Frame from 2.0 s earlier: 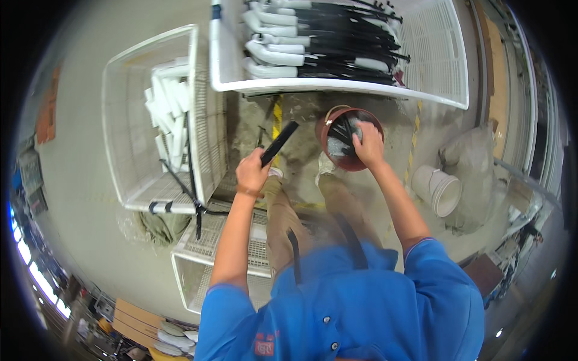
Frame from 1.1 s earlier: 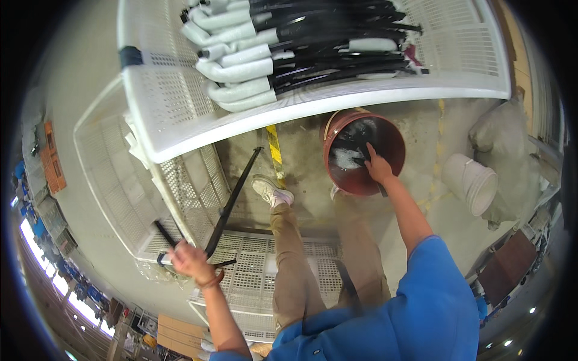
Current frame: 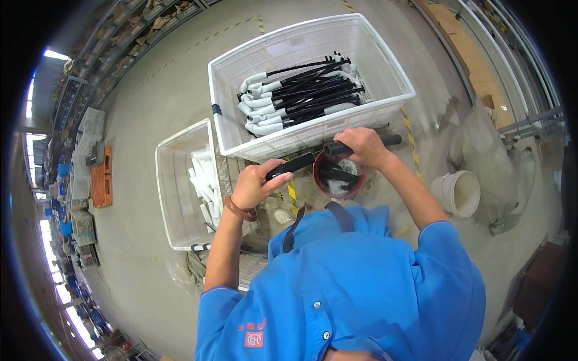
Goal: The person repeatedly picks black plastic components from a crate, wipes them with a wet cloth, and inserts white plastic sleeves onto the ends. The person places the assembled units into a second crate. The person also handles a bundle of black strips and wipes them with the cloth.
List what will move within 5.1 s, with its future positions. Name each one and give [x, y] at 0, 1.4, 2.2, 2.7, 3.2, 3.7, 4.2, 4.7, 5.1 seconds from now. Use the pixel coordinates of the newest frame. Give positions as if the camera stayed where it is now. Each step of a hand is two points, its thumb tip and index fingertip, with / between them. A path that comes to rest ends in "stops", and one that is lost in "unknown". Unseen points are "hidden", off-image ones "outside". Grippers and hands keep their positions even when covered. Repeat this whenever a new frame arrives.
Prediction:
curved black metal tube: [279, 171] [290, 174] [237, 217] [196, 244] [222, 277] [229, 259] [190, 259] [182, 256] [177, 246]
black foam grip: [363, 144] [338, 153] [222, 145] [169, 196] [214, 265] [236, 254] [183, 245] [166, 232] [159, 218]
white foam sleeve: hidden hidden hidden hidden hidden [250, 201] [196, 171] [173, 186] [149, 193]
left hand: [289, 177]/[282, 164] [298, 179]/[291, 166] [245, 220]/[246, 222] [193, 228]/[198, 232] [220, 276]/[229, 272] [222, 256]/[238, 255] [186, 257]/[196, 254] [181, 252]/[187, 251] [175, 235]/[181, 238]
right hand: [342, 152]/[338, 140] [315, 171]/[307, 158] [225, 152]/[222, 145] [176, 210]/[169, 216] [231, 180]/[231, 181] [248, 195]/[250, 197] [197, 161]/[191, 167] [180, 177]/[169, 179] [154, 192]/[143, 192]

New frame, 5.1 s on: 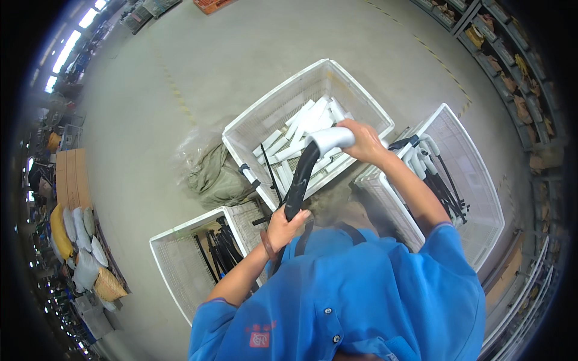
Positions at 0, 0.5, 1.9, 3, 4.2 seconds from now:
curved black metal tube: [289, 217] [309, 207] [427, 225] hidden hidden
black foam grip: [304, 164] [316, 183] hidden hidden hidden
white foam sleeve: [337, 137] [347, 122] [398, 180] hidden hidden
curved black metal tube: [294, 181] [294, 181] [294, 181] [294, 181] [390, 246]
left hand: [306, 212]/[302, 216] [333, 203]/[326, 206] [401, 164]/[388, 156] [287, 263]/[288, 264] [318, 251]/[316, 231]
right hand: [341, 145]/[334, 127] [383, 126]/[375, 105] [434, 238]/[440, 238] [361, 204]/[359, 201] [417, 273]/[426, 267]

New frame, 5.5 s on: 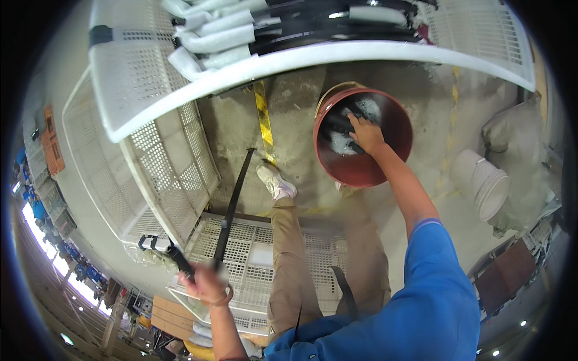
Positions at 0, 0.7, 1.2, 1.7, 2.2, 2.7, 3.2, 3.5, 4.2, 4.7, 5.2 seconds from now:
curved black metal tube: [226, 230] [261, 224] [298, 245] [349, 217] [319, 196] [221, 238] [214, 312] [223, 345] [190, 331] [161, 339] [133, 297]
black foam grip: hidden [505, 207] [525, 300] [540, 265] hidden hidden hidden hidden [86, 334] hidden [59, 317]
left hand: [183, 270]/[189, 266] outside/[267, 356] outside outside outside outside outside outside outside outside [88, 346]/[94, 346]
right hand: [352, 133]/[352, 118] [528, 207]/[520, 188] [546, 293]/[548, 276] unknown

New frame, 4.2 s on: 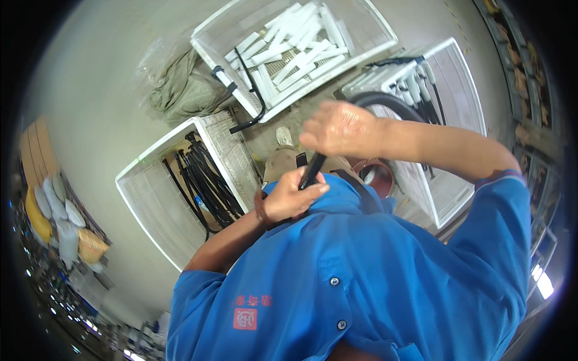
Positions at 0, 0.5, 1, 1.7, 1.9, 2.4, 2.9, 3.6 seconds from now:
curved black metal tube: [308, 178] [338, 160] [337, 107] [261, 150] [267, 186] [281, 195] [254, 156] [243, 134]
black foam grip: [373, 100] [393, 37] outside [236, 106] [244, 157] [262, 181] [232, 114] [235, 82]
white foam sleeve: hidden hidden hidden hidden [320, 58] [310, 83] [313, 42] [283, 29]
left hand: [324, 190]/[320, 187] [364, 157]/[352, 154] [361, 91]/[355, 100] [266, 138]/[269, 146] [272, 178]/[276, 184] [289, 187]/[288, 191] [264, 146]/[262, 148] [259, 120]/[255, 129]
right hand: [330, 139]/[319, 133] [426, 60]/[409, 49] [340, 54]/[335, 46] [304, 50]/[295, 46] [316, 70]/[311, 70] [307, 86]/[303, 83] [317, 29]/[309, 31] [297, 46]/[297, 40]

